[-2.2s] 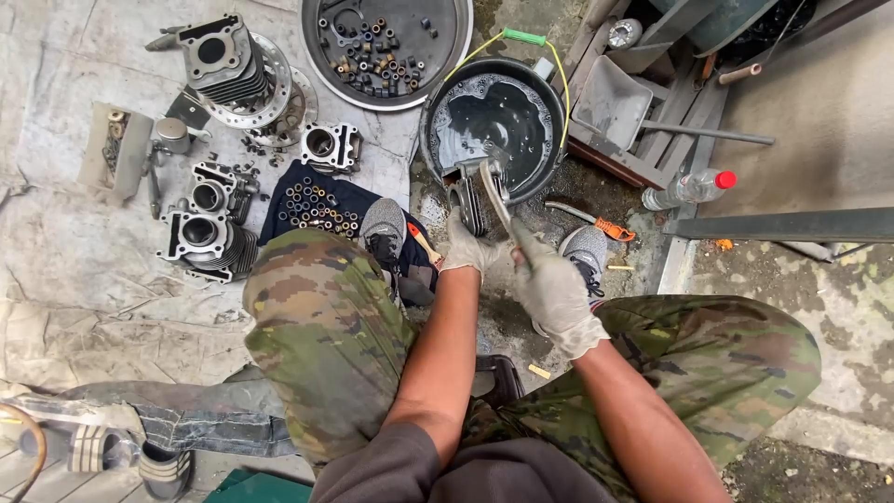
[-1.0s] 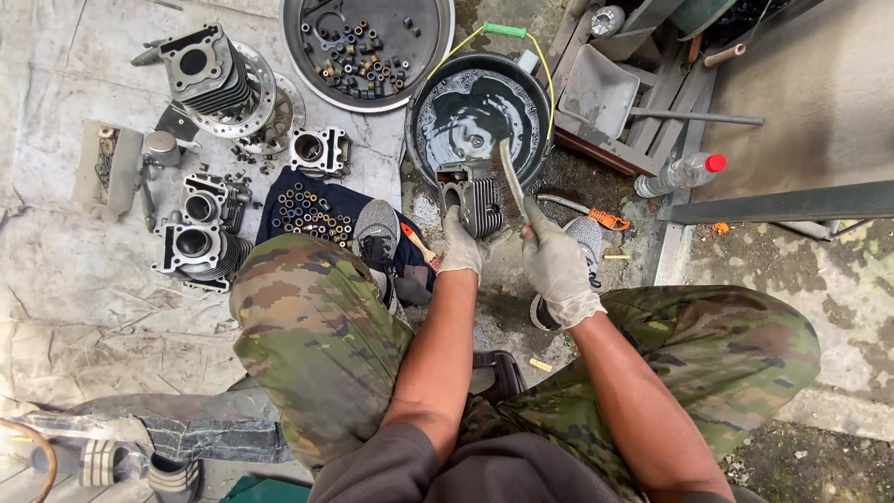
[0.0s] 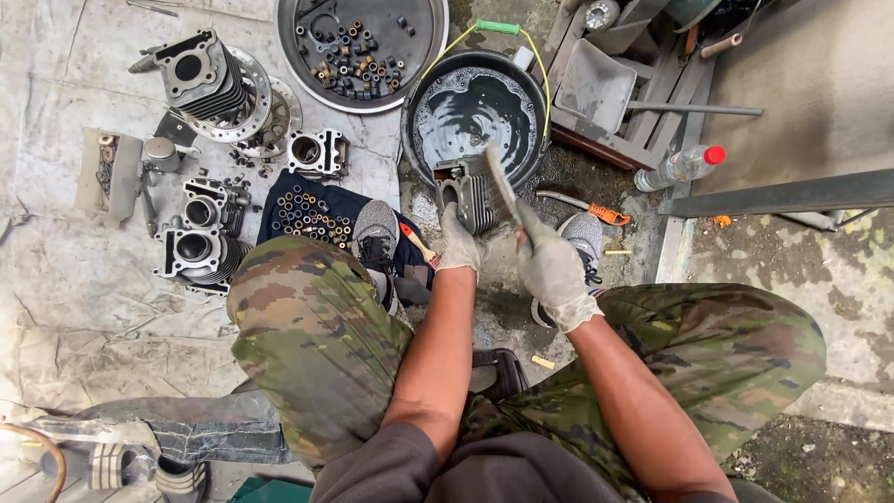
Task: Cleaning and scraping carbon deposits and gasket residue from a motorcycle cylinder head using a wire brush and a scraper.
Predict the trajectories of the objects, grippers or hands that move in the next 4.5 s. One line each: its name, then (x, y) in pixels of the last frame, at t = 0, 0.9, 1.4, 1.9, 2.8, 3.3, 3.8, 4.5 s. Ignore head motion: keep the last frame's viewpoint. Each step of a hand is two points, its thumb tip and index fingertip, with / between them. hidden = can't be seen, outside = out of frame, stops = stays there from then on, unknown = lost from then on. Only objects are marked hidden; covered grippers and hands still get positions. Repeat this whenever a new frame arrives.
large wire brush with orange handle: (508, 200) (499, 210) (500, 213) (542, 192) (513, 211) (518, 213) (551, 196) (525, 184)
left hand: (463, 205)/(473, 207) (450, 203)/(466, 209) (453, 209)/(468, 212) (477, 185)/(473, 202) (446, 183)/(434, 202) (449, 174)/(444, 192) (442, 190)/(445, 198) (444, 204)/(459, 198)
right hand: (519, 236)/(512, 201) (513, 246)/(507, 210) (514, 250)/(508, 213) (548, 234)/(548, 198) (524, 258)/(520, 226) (527, 255)/(524, 220) (541, 223)/(561, 200) (482, 207)/(528, 188)

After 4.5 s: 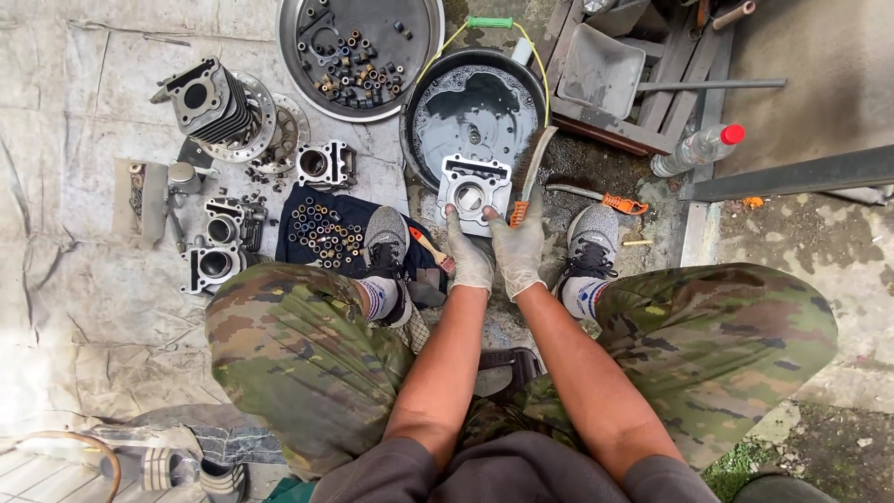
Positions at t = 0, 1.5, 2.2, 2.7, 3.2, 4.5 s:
finned aluminium engine cylinder block: (474, 193) (475, 196) (463, 195) (462, 182) (466, 181) (466, 176)
large wire brush with orange handle: (528, 182) (532, 173) (540, 152) (500, 216) (494, 225) (518, 224)
left hand: (448, 207)/(464, 200) (467, 171)/(473, 144) (440, 215)/(434, 217) (452, 212)/(443, 211) (455, 207)/(442, 203) (454, 200)/(440, 197)
right hand: (485, 208)/(532, 185) (487, 198)/(529, 177) (522, 185)/(544, 155) (513, 259)/(505, 221) (513, 268)/(503, 232) (530, 266)/(523, 230)

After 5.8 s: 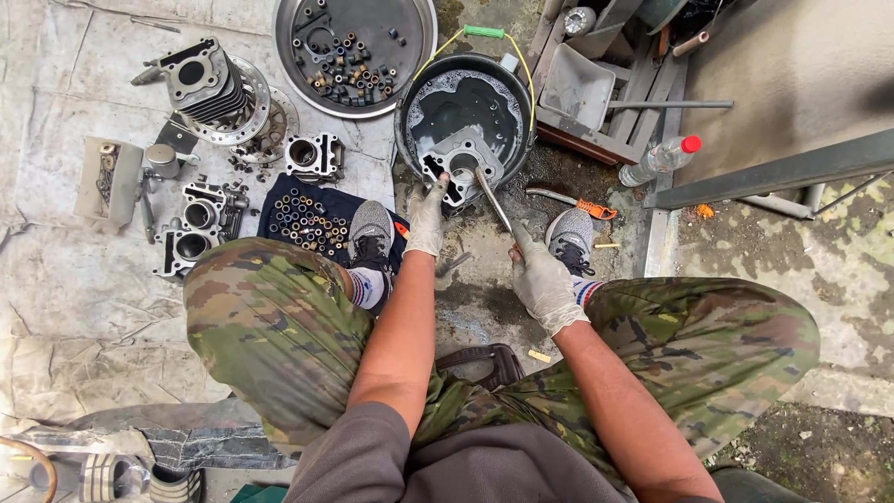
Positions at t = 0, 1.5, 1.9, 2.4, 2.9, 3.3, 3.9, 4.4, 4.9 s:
finned aluminium engine cylinder block: (461, 166) (460, 172) (482, 214) (453, 242) (452, 250) (452, 252) (517, 243) stops
large wire brush with orange handle: (497, 212) (531, 173) (590, 144) (581, 152) (593, 153) (667, 156) (632, 202) (635, 190) (656, 176)
left hand: (444, 179)/(429, 183) (457, 192)/(441, 192) (468, 230)/(457, 225) (453, 254)/(435, 253) (447, 265)/(425, 266) (441, 249)/(421, 251) (575, 199)/(559, 172) (577, 203)/(567, 185) (574, 227)/(568, 187)
right hand: (514, 256)/(509, 225) (519, 205)/(526, 205) (565, 184)/(574, 177) (572, 202)/(590, 178) (569, 201)/(577, 200) (612, 203)/(635, 191) (563, 243)/(596, 242) (571, 237)/(600, 231) (590, 230)/(614, 213)

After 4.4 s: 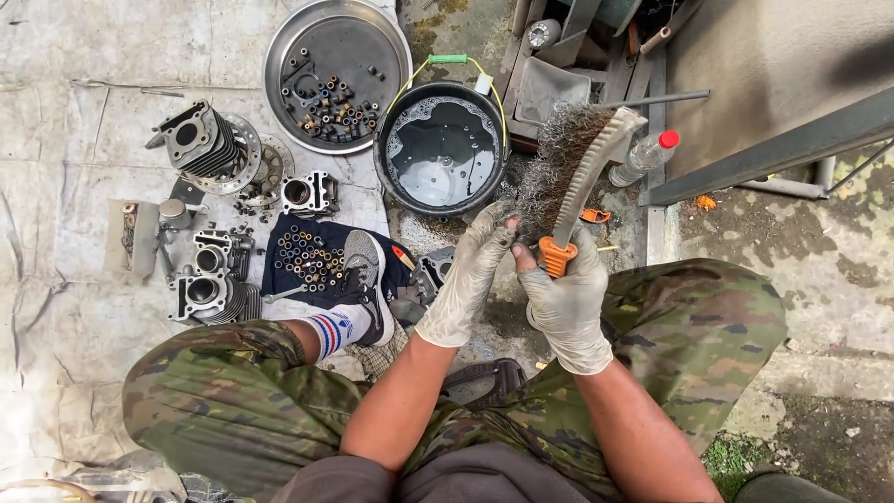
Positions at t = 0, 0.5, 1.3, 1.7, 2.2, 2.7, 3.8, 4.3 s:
large wire brush with orange handle: (576, 196) (596, 179) (632, 161) (525, 190) (585, 162) (543, 171) (534, 172) (603, 173)
left hand: (517, 216)/(514, 198) (520, 239)/(514, 199) (461, 198)/(463, 194) (493, 222)/(511, 234) (518, 227)/(494, 195) (499, 226)/(455, 169) (508, 227)/(489, 185) (417, 224)/(397, 221)
right hand: (521, 249)/(546, 241) (541, 240)/(561, 221) (571, 222)/(594, 200) (504, 241)/(524, 222) (544, 221)/(562, 196) (511, 230)/(539, 197) (503, 228)/(515, 213) (586, 228)/(638, 173)

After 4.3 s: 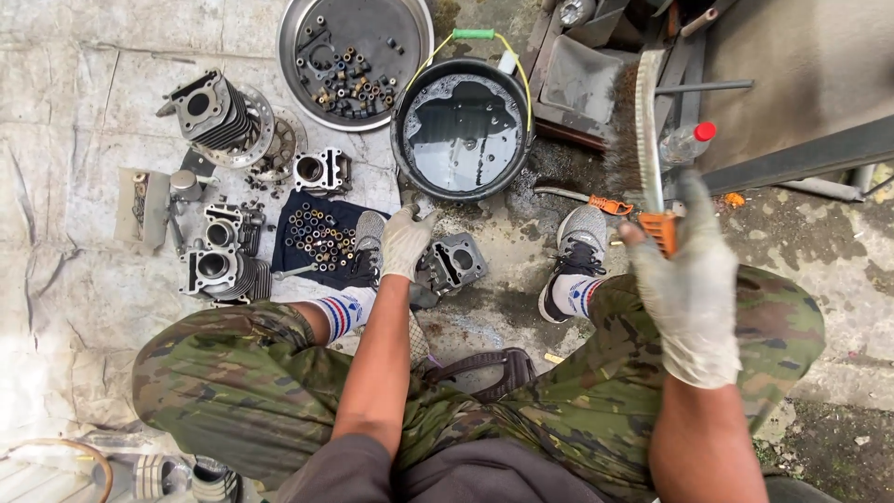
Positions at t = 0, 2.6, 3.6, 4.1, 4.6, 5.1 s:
finned aluminium engine cylinder block: (454, 264) (455, 242) (436, 223) (421, 194) (409, 200) (402, 203)
large wire brush with orange handle: (647, 170) (613, 194) (588, 201) (571, 208) (506, 213) (482, 204)
left hand: (436, 210)/(415, 206) (423, 267)/(444, 260) (428, 228)/(406, 229) (438, 206)/(433, 209) (444, 213)/(435, 214) (446, 218)/(438, 218)
right hand: (622, 229)/(684, 173) (618, 239)/(647, 187) (600, 250)/(623, 200) (582, 256)/(591, 222) (516, 258)/(521, 230) (503, 245)/(498, 215)

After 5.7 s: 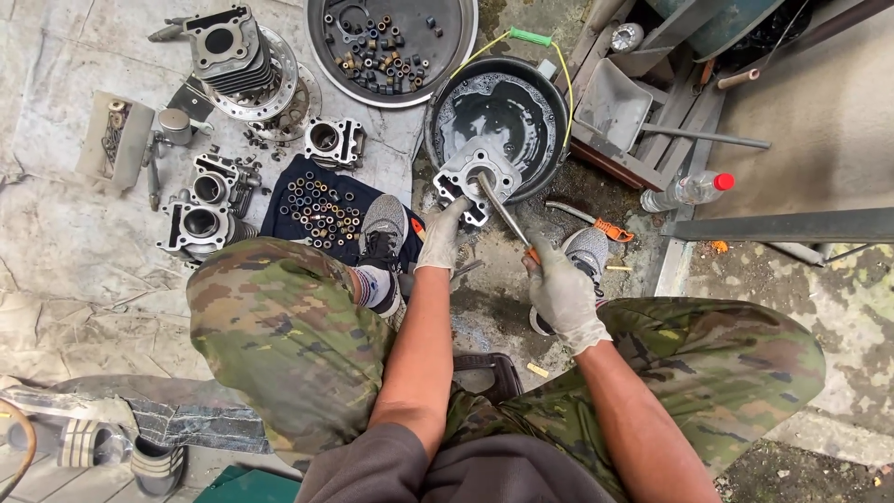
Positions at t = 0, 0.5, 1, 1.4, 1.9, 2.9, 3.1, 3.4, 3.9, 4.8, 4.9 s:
large wire brush with orange handle: (507, 219) (504, 222) (545, 206) (531, 221) (538, 224) (511, 236) (523, 228) (512, 233) (522, 224) (516, 213) (527, 195)
right hand: (526, 259)/(527, 231) (527, 264)/(524, 234) (549, 256)/(549, 225) (545, 260)/(546, 227) (547, 265)/(546, 235) (531, 277)/(533, 254) (538, 275)/(540, 254) (529, 276)/(533, 257) (536, 269)/(542, 253) (530, 254)/(537, 240) (533, 241)/(538, 229)

